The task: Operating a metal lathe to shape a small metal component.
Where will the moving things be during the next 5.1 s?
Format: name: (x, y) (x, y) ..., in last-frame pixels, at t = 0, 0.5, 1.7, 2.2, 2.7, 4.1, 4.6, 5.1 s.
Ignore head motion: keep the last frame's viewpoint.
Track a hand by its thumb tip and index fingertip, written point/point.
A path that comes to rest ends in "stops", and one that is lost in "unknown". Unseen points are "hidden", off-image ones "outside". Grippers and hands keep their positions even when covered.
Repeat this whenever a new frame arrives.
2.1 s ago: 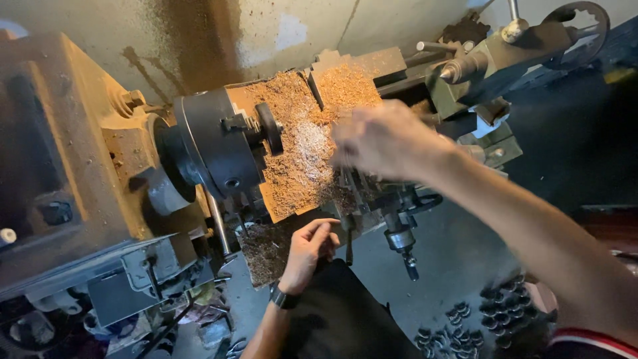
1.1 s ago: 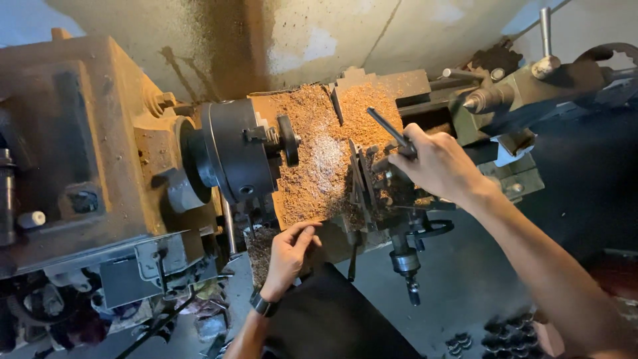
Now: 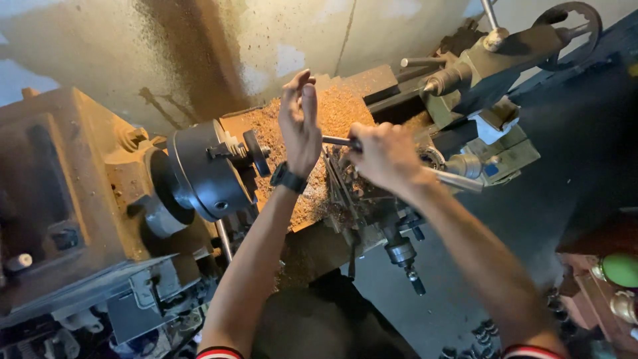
T-handle tool post wrench: (349, 143) (337, 127) (243, 266) (238, 251) (233, 237) hidden hidden hidden
square tool post with clamping bolts: (361, 184) (361, 184) (361, 184) (361, 184) (361, 184) (357, 162) (355, 168) (366, 166)
left hand: (307, 88)/(309, 73) (317, 99)/(310, 87) (254, 272)/(249, 280) (269, 232)/(265, 238) (245, 241)/(244, 247) (438, 199)/(388, 172) (427, 203)/(392, 178) (383, 222)/(371, 210)
right hand: (348, 153)/(358, 145) (337, 133)/(344, 118) (282, 251)/(278, 240) (298, 261)/(296, 252) (433, 221)/(440, 211) (361, 135)/(356, 129) (366, 135)/(360, 126) (446, 128)/(420, 118)

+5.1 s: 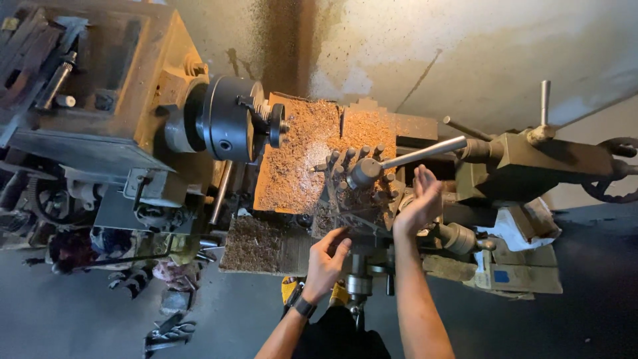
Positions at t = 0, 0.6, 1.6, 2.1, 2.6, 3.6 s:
square tool post with clamping bolts: (359, 186) (361, 180) (333, 184) stops
silver tool post locking lever: (420, 155) (421, 188) (375, 205) (373, 202) (384, 207) (376, 204)
left hand: (349, 241)/(347, 229) (388, 212)/(391, 197) (418, 235)/(400, 219) (415, 225)/(405, 210) (391, 262)/(386, 250) (404, 251)/(413, 234)
right hand: (443, 182)/(427, 168) (499, 198)/(465, 193) (398, 252)/(396, 239) unknown

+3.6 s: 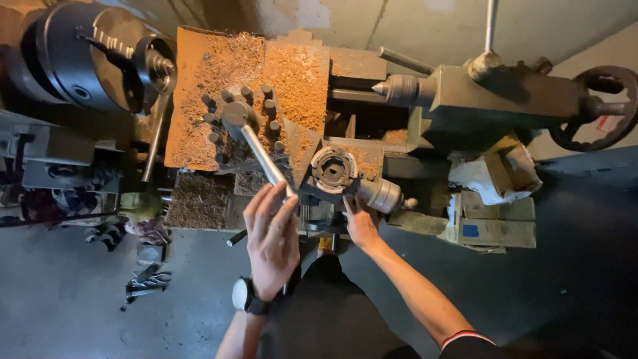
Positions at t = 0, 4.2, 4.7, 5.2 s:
silver tool post locking lever: (265, 160) (224, 137) stops
black carriage handwheel: (327, 225) hidden hidden (344, 254)
silver cross-slide crank with dial: hidden hidden (286, 268) (294, 282)

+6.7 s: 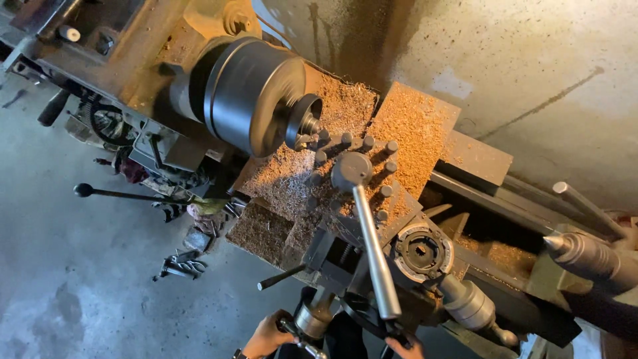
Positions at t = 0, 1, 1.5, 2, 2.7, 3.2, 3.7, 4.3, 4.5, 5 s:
silver cross-slide crank with dial: (310, 322) (318, 327) (331, 317) (315, 316) stops
left hand: (298, 338)/(291, 320) (312, 331)/(315, 339) (330, 330)/(325, 332) (322, 336)/(317, 325) (327, 330)/(310, 321) (326, 329)/(310, 319) (328, 329)/(310, 323) (377, 340)/(361, 328) (382, 316)/(377, 325) (363, 300)/(357, 300)

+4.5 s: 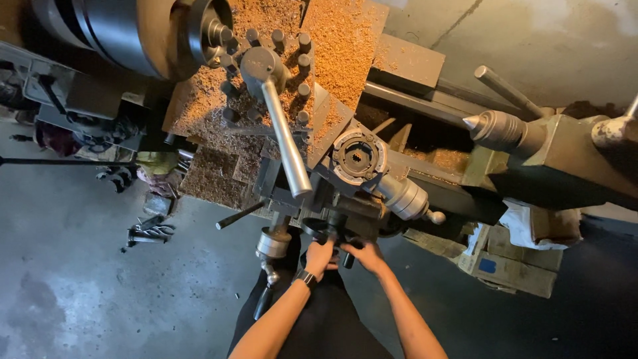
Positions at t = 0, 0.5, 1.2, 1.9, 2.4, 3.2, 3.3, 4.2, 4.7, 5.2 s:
left hand: (338, 235)/(336, 246) (324, 229)/(319, 230) (335, 229)/(327, 235) (327, 227)/(315, 229) (319, 225)/(311, 222) (322, 223)/(306, 220) (319, 222)/(309, 223) (316, 224)/(310, 221) (325, 239)/(306, 227) (267, 248)/(250, 238)
right hand: (343, 246)/(346, 243) (343, 248)/(350, 242) (338, 242)/(345, 235) (339, 245)/(345, 238) (351, 247)/(366, 240) (349, 247)/(365, 236) (349, 248)/(365, 242) (346, 249)/(359, 241) (335, 244)/(339, 241) (331, 243)/(341, 240)

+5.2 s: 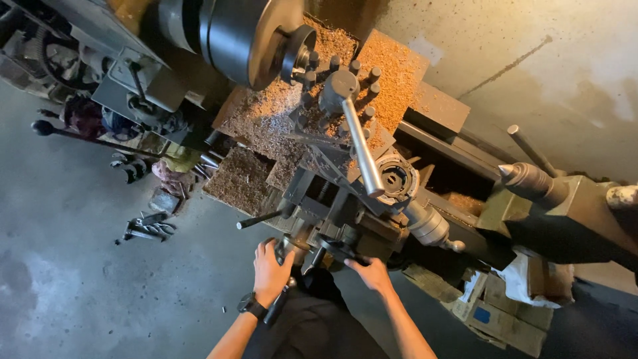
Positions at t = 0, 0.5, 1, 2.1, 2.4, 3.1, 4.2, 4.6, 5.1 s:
left hand: (292, 253)/(277, 241) (301, 265)/(286, 252) (307, 265)/(283, 247) (341, 269)/(330, 265) (348, 271)/(337, 268) (349, 273)/(340, 266) (351, 271)/(346, 269) (350, 273)/(341, 264) (345, 271)/(331, 264)
right hand: (348, 261)/(355, 262) (352, 261)/(357, 263) (364, 260)/(367, 266) (365, 260)/(364, 254) (368, 262)/(367, 261) (362, 262)/(355, 260) (358, 262)/(352, 263) (359, 261)/(353, 261) (365, 260)/(362, 259)

